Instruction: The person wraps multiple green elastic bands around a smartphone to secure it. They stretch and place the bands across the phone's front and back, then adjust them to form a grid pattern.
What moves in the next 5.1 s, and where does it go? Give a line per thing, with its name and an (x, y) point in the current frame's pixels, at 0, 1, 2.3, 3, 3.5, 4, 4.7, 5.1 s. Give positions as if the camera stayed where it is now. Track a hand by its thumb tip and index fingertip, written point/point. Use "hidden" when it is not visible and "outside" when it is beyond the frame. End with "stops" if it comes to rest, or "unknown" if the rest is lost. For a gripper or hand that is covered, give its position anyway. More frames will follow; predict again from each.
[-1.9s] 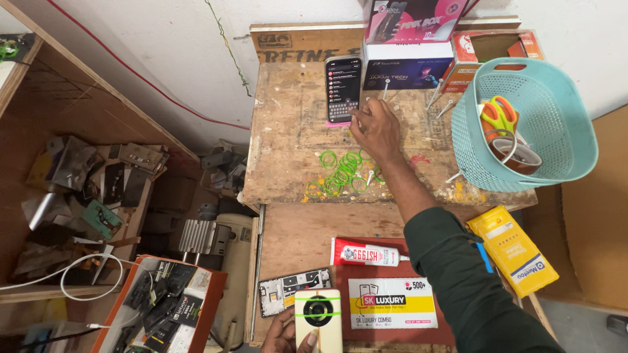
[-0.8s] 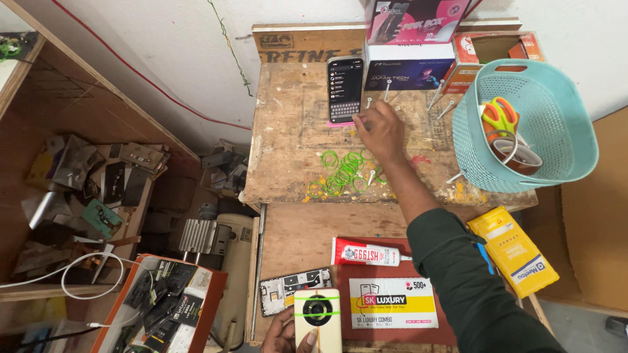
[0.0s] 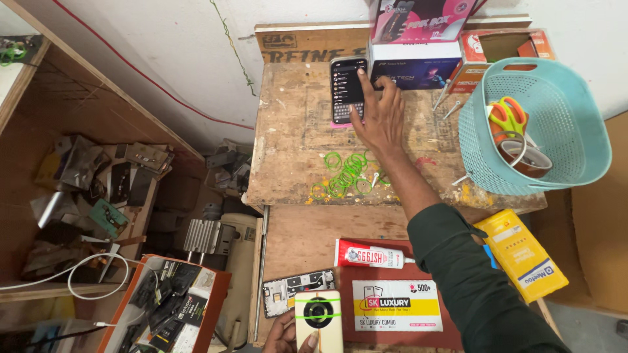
cream-backed smartphone: (319, 329) (318, 328) (332, 314) outside (426, 346) (431, 352) outside outside
left hand: (313, 329)/(299, 308) (313, 328)/(299, 307) (325, 312)/(312, 296) (406, 347)/(405, 281) (415, 317)/(406, 288) (433, 329)/(418, 282) (418, 330)/(449, 304) (422, 324)/(450, 305)
right hand: (353, 109)/(363, 70) (350, 119)/(366, 92) (391, 228)/(388, 225) outside/(409, 339) (465, 349)/(404, 351) (464, 348)/outside (474, 348)/outside (479, 352)/(416, 351)

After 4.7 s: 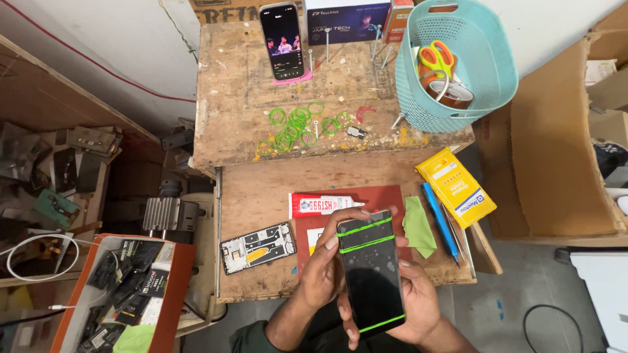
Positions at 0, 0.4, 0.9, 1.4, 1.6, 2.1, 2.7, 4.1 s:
cream-backed smartphone: (371, 273) (372, 274) (371, 274) (372, 269) (371, 270) (371, 271) (364, 264) (260, 267)
left hand: (336, 240)/(368, 218) (342, 236)/(370, 219) (339, 232)/(370, 218) (333, 226)/(371, 219) (333, 228)/(370, 223) (334, 229)/(368, 223) (362, 257)/(356, 230) (258, 266)/(262, 252)
right hand: (399, 260)/(347, 274) (402, 261)/(347, 269) (403, 260)/(346, 268) (404, 258)/(348, 263) (405, 261)/(348, 258) (403, 261)/(348, 268) (389, 272)/(349, 265) (292, 133)/(290, 127)

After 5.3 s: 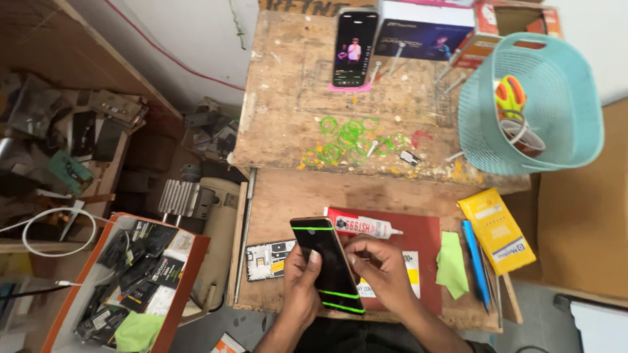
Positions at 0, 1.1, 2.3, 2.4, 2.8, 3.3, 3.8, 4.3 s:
cream-backed smartphone: (328, 266) (365, 310) (426, 326) (397, 312) (391, 310) (429, 335) (439, 329) (404, 329)
green elastic band: hidden (412, 336) (416, 321) (397, 303) (472, 331) outside (427, 321) (414, 318)
left hand: (317, 249)/(324, 239) (372, 295)/(373, 282) (417, 333)/(418, 311) (403, 314)/(399, 298) (392, 293)/(397, 284) (427, 335)/(427, 301) (436, 341)/(435, 316) (412, 323)/(396, 298)
right hand: (352, 257)/(350, 257) outside outside/(414, 319) (435, 348)/(428, 331) outside/(526, 347) outside/(444, 285) (444, 345)/(419, 304) (447, 319)/(431, 296)

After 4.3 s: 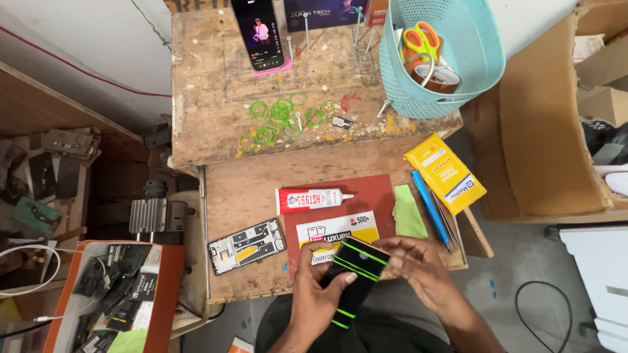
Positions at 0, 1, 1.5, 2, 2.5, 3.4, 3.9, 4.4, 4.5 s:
cream-backed smartphone: (351, 280) (342, 264) (332, 270) (339, 269) (354, 262) (348, 268) stops
green elastic band: (355, 268) (339, 248) (373, 263) (376, 261) (370, 255) (357, 258) (352, 251) stops
left hand: (353, 273)/(336, 254) (339, 256)/(317, 234) (326, 253)/(322, 252) (328, 253)/(316, 241) (344, 262)/(336, 252) (344, 262)/(336, 241) (344, 255)/(330, 243) stops
right hand: (391, 262)/(378, 246) (353, 254)/(356, 247) (425, 284)/(429, 289) (441, 272)/(429, 248) (378, 283)/(371, 233) (379, 254)/(375, 232) (377, 262)/(383, 255) stops

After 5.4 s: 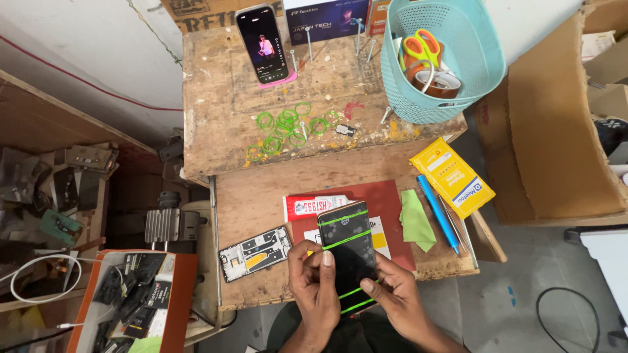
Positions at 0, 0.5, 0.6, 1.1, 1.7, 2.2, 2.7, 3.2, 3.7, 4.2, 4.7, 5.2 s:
cream-backed smartphone: (350, 259) (349, 258) (349, 257) (346, 258) (352, 301) (357, 307) (360, 308) (360, 309) (360, 309) (362, 307) (362, 317) (361, 315)
green elastic band: (347, 240) (345, 234) (346, 234) (342, 240) (353, 278) (359, 287) (363, 287) (364, 287) (365, 287) (365, 285) (372, 300) (371, 296)
left hand: (329, 255)/(321, 249) (319, 255)/(351, 227) (320, 250)/(357, 226) (307, 228)/(345, 200) (322, 246)/(369, 241) (331, 253)/(379, 254) (334, 252)/(382, 253) (337, 259)/(383, 252) (337, 256)/(380, 255) (338, 256)/(380, 253) (352, 257)/(383, 249) (344, 254)/(381, 249)
right hand: (361, 280)/(355, 249) (363, 280)/(355, 249) (364, 281)/(356, 250) (361, 283)/(355, 253) (398, 265)/(395, 243) (390, 266)/(390, 255) (392, 263)/(393, 255) (399, 267)/(397, 255) (399, 265)/(397, 256) (399, 263)/(398, 253) (384, 285)/(369, 265) (379, 281)/(367, 269)

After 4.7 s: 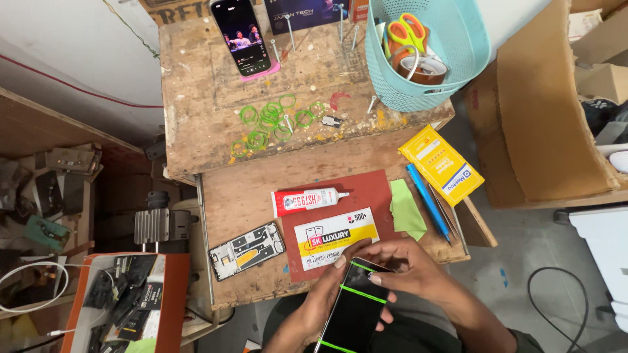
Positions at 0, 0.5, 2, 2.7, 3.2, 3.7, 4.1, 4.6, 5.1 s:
cream-backed smartphone: (354, 312) (352, 310) (349, 305) (310, 241) (308, 242) (324, 254) (340, 286) (266, 276) (267, 264)
green elastic band: (363, 294) (362, 290) hidden (296, 229) (298, 228) (302, 247) (328, 314) (280, 300) (286, 284)
green elastic band: hidden hidden hidden hidden hidden hidden hidden (268, 128) (286, 173)
left hand: (341, 253)/(373, 241) (333, 249)/(371, 242) (323, 242)/(373, 241) (247, 239)/(310, 198) (244, 237)/(322, 203) (243, 260)/(310, 214) (335, 296)/(345, 279) (266, 281)/(267, 265) (266, 267)/(266, 255)
right hand: (375, 278)/(359, 259) (370, 274)/(358, 262) (376, 249)/(366, 260) (366, 268)/(353, 253) (364, 269)/(351, 254) (373, 258)/(364, 239) (357, 252)/(344, 244) (272, 136)/(273, 133) (293, 179)/(293, 182)

